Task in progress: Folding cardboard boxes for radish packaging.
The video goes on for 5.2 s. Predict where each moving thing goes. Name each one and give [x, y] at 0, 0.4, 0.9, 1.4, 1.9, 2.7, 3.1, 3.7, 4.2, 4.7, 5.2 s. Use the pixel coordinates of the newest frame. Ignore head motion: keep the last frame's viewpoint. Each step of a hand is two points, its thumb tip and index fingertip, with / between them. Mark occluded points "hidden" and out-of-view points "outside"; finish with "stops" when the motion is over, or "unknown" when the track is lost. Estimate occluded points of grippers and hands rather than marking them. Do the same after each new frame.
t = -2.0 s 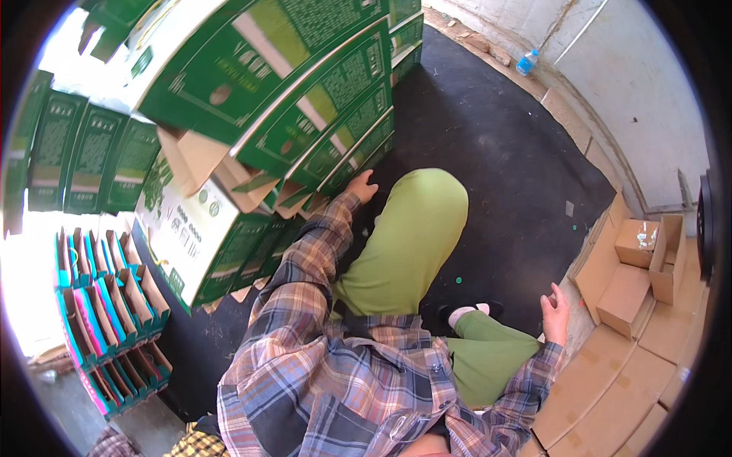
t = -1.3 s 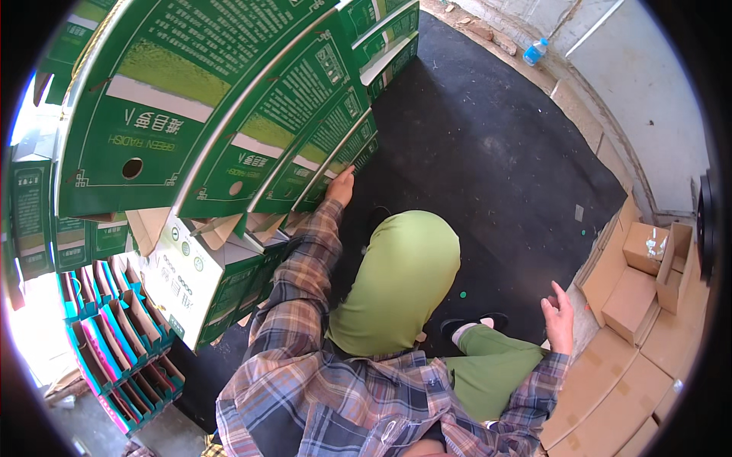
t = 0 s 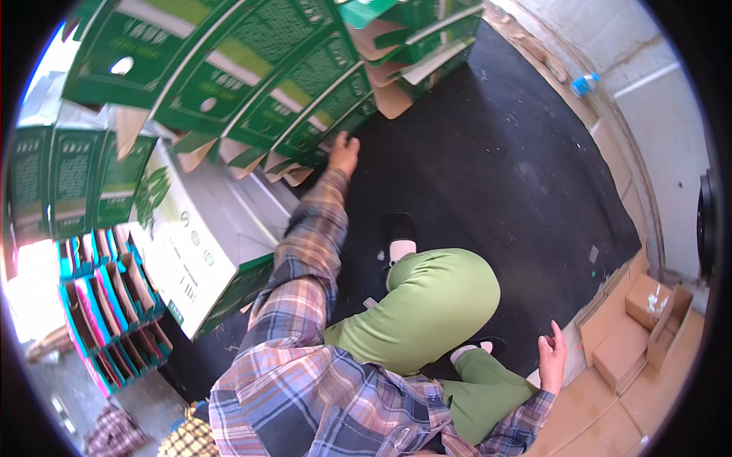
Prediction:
tall stack of green radish boxes: [257, 86] [296, 112] stops
short stack of green radish boxes: [217, 246] [217, 246] [217, 246] [189, 249] [162, 235] [199, 298] stops
left hand: [356, 137]/[346, 130] [338, 275]/[330, 259] [289, 281]/[282, 265] [274, 265]/[274, 256] [250, 237]/[253, 231] [303, 247]/[301, 236] [400, 238]/[412, 223] [519, 349]/[532, 342] [505, 344]/[518, 337] [505, 349]/[519, 342] [524, 336]/[545, 320]
right hand: [543, 339]/[554, 320] [540, 345]/[552, 326] [522, 351]/[533, 337] [514, 366]/[528, 351] [514, 378]/[530, 363] [567, 432]/[576, 424] [513, 436]/[517, 433] [403, 434]/[400, 432] [403, 450]/[399, 444] outside outside

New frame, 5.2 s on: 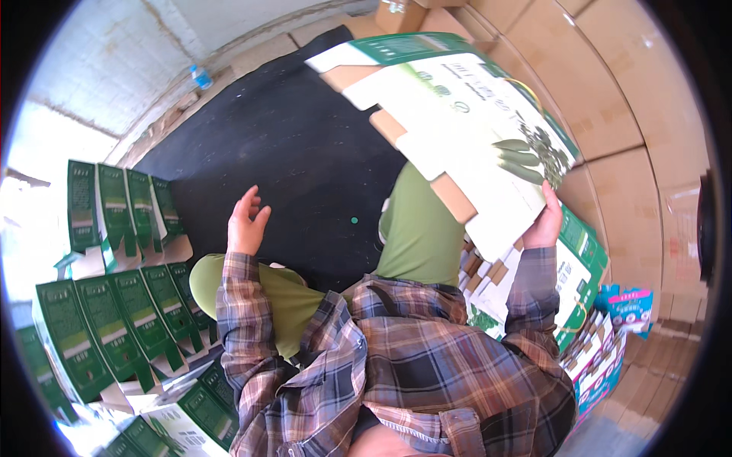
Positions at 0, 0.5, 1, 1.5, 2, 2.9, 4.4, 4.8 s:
green and white radish box: [463, 126] [295, 186] [287, 190] [284, 184] [270, 177] [262, 183] hidden [266, 191]
left hand: [266, 208]/[255, 187] [149, 251]/[153, 238] [189, 225]/[192, 223] [217, 231]/[209, 222] [179, 239]/[178, 226] [174, 246]/[156, 235] [170, 255]/[152, 248] [235, 229]/[205, 210]
right hand: [544, 178]/[528, 166] [387, 115]/[374, 125] [373, 106]/[379, 109] [337, 125]/[369, 80] [362, 130]/[354, 91] [352, 135]/[347, 102] unknown

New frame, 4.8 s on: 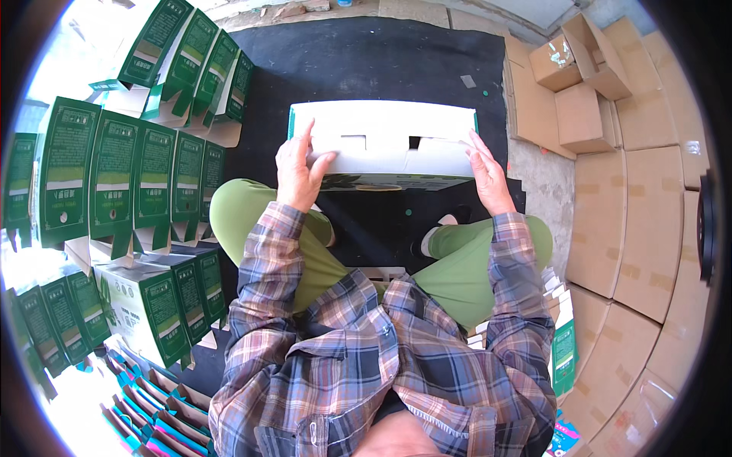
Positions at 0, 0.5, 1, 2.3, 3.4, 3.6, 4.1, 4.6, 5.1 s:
green and white radish box: [383, 143] [388, 144] [391, 148] [395, 150] [397, 164] [397, 164] [400, 146] [399, 147] [394, 148]
left hand: [332, 158]/[315, 118] [350, 176]/[346, 144] [342, 164]/[327, 131] [301, 146]/[309, 150] [342, 183]/[322, 132] [348, 184]/[329, 137] [331, 147]/[326, 128] [352, 179]/[360, 140] [350, 180]/[358, 143]
right hand: [468, 153]/[463, 137] [446, 180]/[448, 144] [469, 159]/[479, 134] [473, 171]/[467, 169] [462, 179]/[474, 156] [464, 164]/[467, 152] [466, 159]/[470, 142] [454, 189]/[455, 152] [455, 183]/[452, 150]

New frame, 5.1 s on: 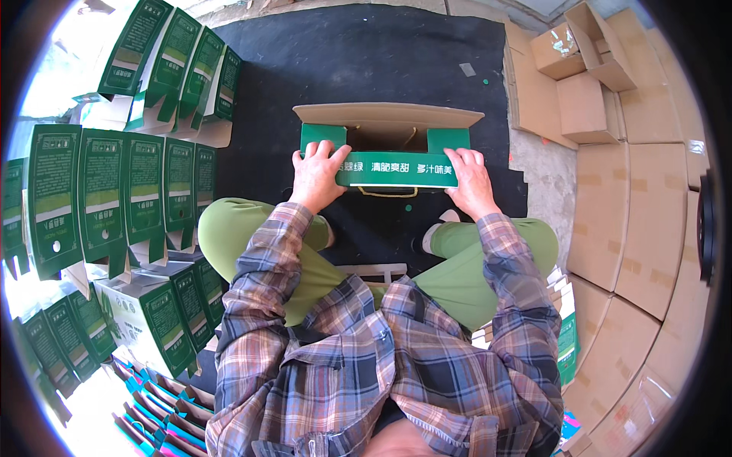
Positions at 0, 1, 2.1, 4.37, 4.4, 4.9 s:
green and white radish box: [387, 149] [387, 156] [98, 423] [129, 367] stops
green and white radish box: [565, 340] [565, 340] [565, 340] [565, 340] [528, 380] [539, 384]
left hand: [341, 185]/[348, 146] [357, 203]/[357, 166] [141, 449]/[117, 402] [306, 203]/[308, 188] [317, 201]/[321, 187] [322, 199]/[324, 188]
right hand: [453, 182]/[449, 148] [462, 191]/[461, 152] [522, 155]/[524, 139] [471, 354]/[471, 353] [474, 359]/[474, 358] [490, 363]/[482, 358]

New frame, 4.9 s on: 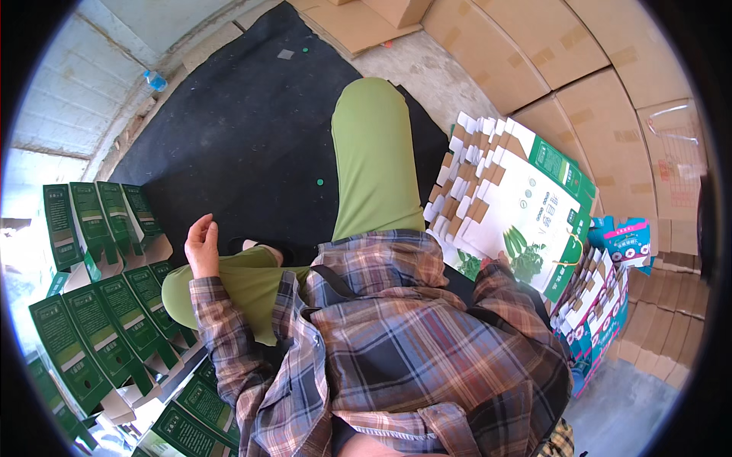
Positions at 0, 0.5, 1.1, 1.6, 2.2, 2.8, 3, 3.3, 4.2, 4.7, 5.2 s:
green and white radish box: [532, 211] [543, 198] [327, 68] [236, 188] [248, 187] [238, 187] [227, 176] [223, 181] [229, 187] stops
left hand: [213, 219]/[211, 211] [215, 219]/[211, 211] [182, 227]/[162, 215] [144, 265]/[139, 259] [186, 246]/[175, 236] [174, 249]/[168, 243] [160, 253]/[157, 248] [151, 254]/[146, 251] [198, 248]/[187, 231] [152, 264]/[131, 266] [197, 235]/[177, 222]
right hand: [508, 244]/[498, 245] [544, 208]/[536, 209] [462, 82]/[431, 80] [337, 78]/[323, 98] [283, 114]/[322, 69] [307, 110]/[309, 67] [309, 115]/[299, 94] [307, 117]/[300, 105] [292, 119]/[293, 98] [269, 147]/[271, 133] [268, 148]/[265, 129]

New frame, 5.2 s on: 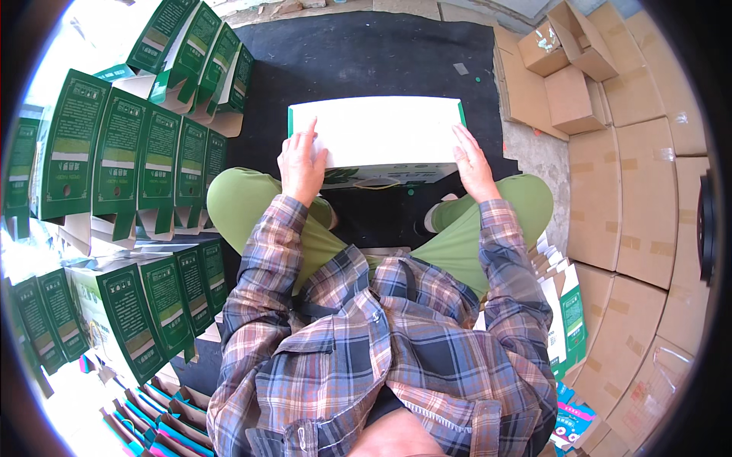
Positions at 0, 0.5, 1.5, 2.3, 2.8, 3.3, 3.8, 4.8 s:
green and white radish box: [377, 137] [377, 139] [384, 120] [387, 141] [396, 146] [393, 147] stops
left hand: [329, 149]/[320, 123] [345, 173]/[340, 147] [263, 121]/[278, 112] [303, 142]/[301, 131] [326, 161]/[320, 132] [332, 157]/[324, 136] [328, 161]/[330, 143] [346, 184]/[345, 141]
right hand: [451, 145]/[451, 127] [435, 168]/[434, 141] [508, 123]/[487, 123] [464, 152]/[461, 147] [479, 139]/[480, 137] [470, 128]/[462, 132] [447, 182]/[453, 140] [454, 171]/[443, 136]

